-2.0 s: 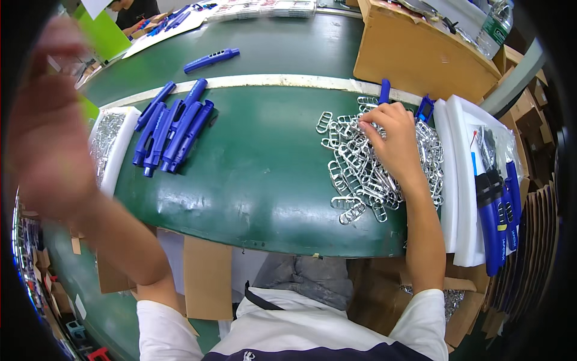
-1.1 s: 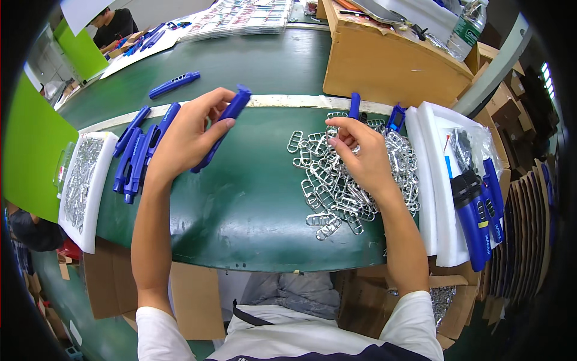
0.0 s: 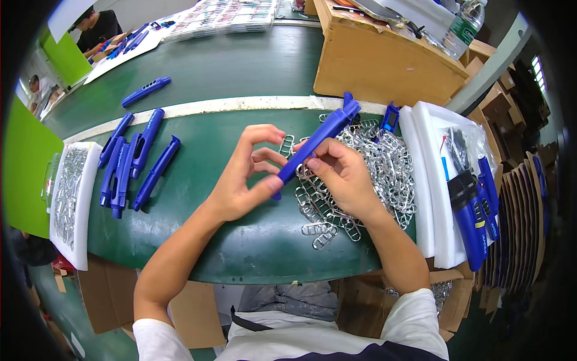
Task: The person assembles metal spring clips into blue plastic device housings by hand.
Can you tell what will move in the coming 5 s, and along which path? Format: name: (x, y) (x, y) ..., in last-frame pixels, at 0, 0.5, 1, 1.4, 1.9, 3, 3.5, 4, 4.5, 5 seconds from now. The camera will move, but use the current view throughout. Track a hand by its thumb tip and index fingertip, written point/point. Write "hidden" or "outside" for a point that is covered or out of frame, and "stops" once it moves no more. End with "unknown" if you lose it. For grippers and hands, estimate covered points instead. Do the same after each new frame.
blue plastic housing: (315, 144) (304, 151) (297, 157) (296, 162) (293, 164) (293, 177) (290, 174) (285, 174) (287, 178) (291, 160)
metal spring clip: (305, 162) (307, 163) (317, 154) (311, 159) (308, 161) (294, 180) (289, 175) (286, 173) (288, 177) (291, 168)
left hand: (283, 176)/(282, 132) (277, 170)/(290, 157) (272, 172)/(284, 165) (276, 175)/(287, 167) (274, 177)/(286, 167) (282, 176)/(283, 171) (281, 173)/(278, 172) (281, 181)/(277, 173) (285, 184)/(285, 172) (276, 174)/(276, 156)
right hand: (304, 161)/(302, 159) (320, 153)/(312, 151) (333, 141)/(338, 135) (326, 149)/(328, 145) (322, 150)/(323, 148) (298, 173)/(302, 162) (297, 170)/(299, 158) (299, 176)/(294, 157) (302, 177)/(296, 162) (317, 158)/(314, 143)

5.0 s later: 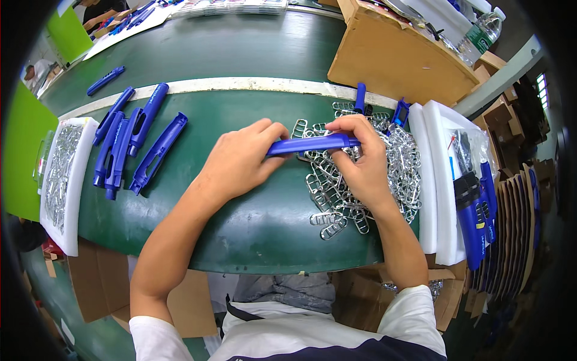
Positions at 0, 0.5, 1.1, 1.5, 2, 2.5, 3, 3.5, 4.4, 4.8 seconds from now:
blue plastic housing: (308, 144) (302, 141) (302, 145) (298, 138) (261, 50) (245, 52) stops
blue plastic housing: (159, 153) (159, 153) (159, 153) (159, 153) (159, 153) (159, 153) (183, 137) (291, 144) (247, 131) (268, 140)
metal spring clip: (308, 154) (314, 143) (315, 146) (315, 137) (271, 44) (259, 45) stops
metal spring clip: hidden hidden hidden hidden hidden (318, 160) (322, 142) (328, 137) (315, 178) (301, 180)
left hand: (288, 159)/(289, 140) (275, 142)/(276, 126) (275, 120)/(270, 116) (272, 137)/(271, 122) (238, 61)/(231, 48) (185, 82)/(182, 75) (186, 153)/(179, 139) (282, 167)/(287, 127) (273, 149)/(262, 119) (219, 116)/(224, 104)
right hand: (332, 146)/(331, 130) (322, 157)/(320, 126) (322, 159)/(321, 131) (319, 156)/(324, 121) (321, 167)/(320, 149) (321, 170)/(323, 158) (332, 147)/(327, 128) (342, 137)/(338, 132) (334, 159)/(331, 153) (312, 175)/(314, 172)

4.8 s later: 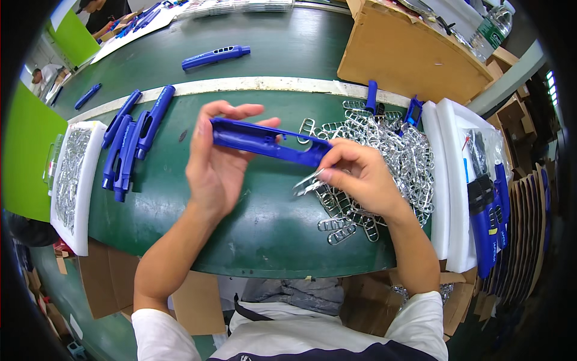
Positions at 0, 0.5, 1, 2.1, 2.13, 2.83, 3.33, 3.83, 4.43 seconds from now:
blue plastic housing: (270, 143) (299, 167) (298, 173) (298, 175) (299, 173) (297, 173) (289, 166) (291, 162) (240, 90)
metal spring clip: (309, 183) (310, 168) (304, 173) (305, 177) (304, 175) (300, 172) (295, 168) (299, 163) (244, 84)
left hand: (220, 120)/(227, 107) (296, 189)/(292, 167) (297, 194)/(291, 174) (295, 177)/(282, 175) (294, 175)/(281, 174) (291, 178)/(270, 181) (264, 171)/(267, 151) (277, 174)/(271, 150) (227, 109)/(224, 86)
right hand: (320, 178)/(322, 174) (323, 164)/(328, 159) (317, 169)/(323, 167) (311, 172)/(316, 154) (312, 169)/(318, 150) (311, 171)/(307, 157) (312, 180)/(310, 153) (313, 179)/(312, 145) (334, 164)/(341, 147)

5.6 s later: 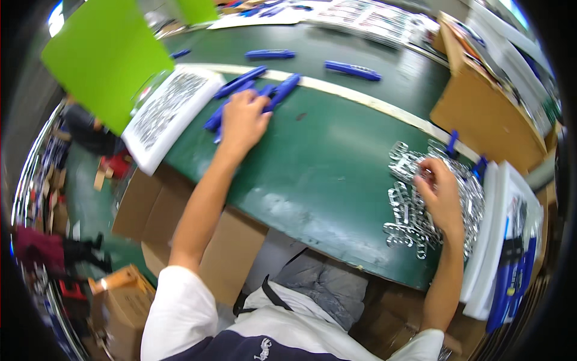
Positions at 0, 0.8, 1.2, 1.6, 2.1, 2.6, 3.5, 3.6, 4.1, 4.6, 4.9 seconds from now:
blue plastic housing: (278, 95) (322, 108) (290, 133) (292, 142) (397, 145) (392, 182) (401, 183) (400, 183) (399, 175) stops
metal spring clip: hidden hidden hidden hidden (422, 174) (404, 180) (402, 186) (400, 187) (401, 177) (403, 179) (406, 169)
left hand: (270, 114)/(267, 101) (334, 134)/(328, 124) (340, 134)/(335, 111) (319, 150)/(308, 128) (398, 172)/(398, 143) (388, 195)/(402, 183) (391, 184)/(385, 179) (389, 185)/(383, 181) (390, 180)/(380, 177) (390, 182)/(379, 179) (383, 180)/(383, 169)
right hand: (419, 179)/(423, 167) (441, 160)/(448, 152) (442, 158)/(444, 144) (437, 172)/(440, 164) (433, 173)/(435, 166) (414, 181)/(419, 175) (406, 183)/(418, 171) (404, 185)/(415, 172) (407, 184)/(413, 166) (406, 182)/(411, 174) (411, 187)/(419, 169)

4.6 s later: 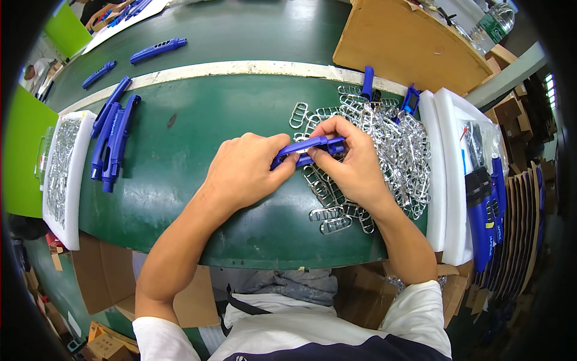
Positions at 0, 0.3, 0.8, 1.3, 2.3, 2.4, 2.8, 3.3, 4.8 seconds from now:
blue plastic housing: (299, 152) (298, 149) (291, 143) (252, 120) (222, 36) (222, 26) (215, 30) (179, 40) (179, 40)
blue plastic housing: (124, 132) (124, 132) (124, 132) (124, 132) (124, 132) (124, 132) (124, 132) (132, 123) (297, 138)
metal spring clip: (302, 153) (301, 140) (299, 144) (261, 114) (224, 25) (225, 17) (224, 23) (187, 34) (187, 34)
left hand: (290, 158)/(275, 158) (279, 159)/(275, 146) (259, 148)/(261, 129) (243, 135)/(231, 114) (232, 57)/(219, 56) (226, 48)/(214, 42) (214, 46)/(209, 31) (143, 113)/(130, 104) (269, 155)/(250, 146)
right hand: (310, 150)/(314, 138) (318, 154)/(321, 130) (309, 159)/(316, 129) (319, 171)/(321, 154) (325, 148)/(323, 137) (323, 147)/(324, 134) (335, 137)/(325, 129) (336, 132)/(333, 125) (332, 129)/(339, 130)

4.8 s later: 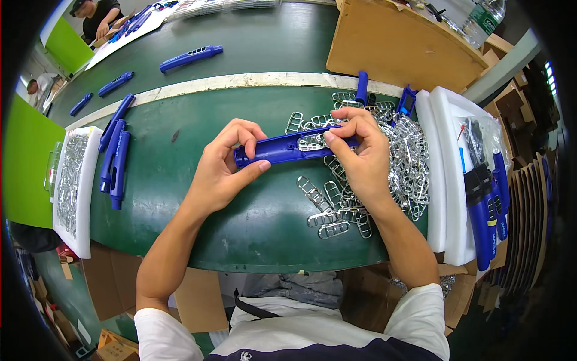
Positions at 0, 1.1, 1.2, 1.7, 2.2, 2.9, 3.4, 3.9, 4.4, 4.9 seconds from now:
blue plastic housing: (290, 148) (291, 150) (292, 149) (288, 166) (286, 173) (287, 172) (283, 173) (287, 172) (285, 174) (281, 169)
metal spring clip: (313, 143) (309, 146) (307, 144) (297, 163) (295, 172) (297, 169) (293, 171) (292, 174) (293, 174) (289, 168)
left hand: (267, 165)/(248, 157) (274, 171)/(279, 141) (275, 171)/(280, 142) (275, 176)/(282, 168) (277, 179)/(285, 168) (274, 179)/(279, 167) (273, 180)/(281, 168) (276, 174)/(271, 169) (280, 170)/(270, 168) (277, 174)/(262, 176)
right hand: (327, 136)/(334, 137) (323, 139)/(331, 132) (322, 139)/(332, 131) (311, 155)/(313, 149) (309, 164)/(316, 161) (310, 161)/(318, 161) (308, 163)/(315, 161) (297, 166)/(302, 154) stops

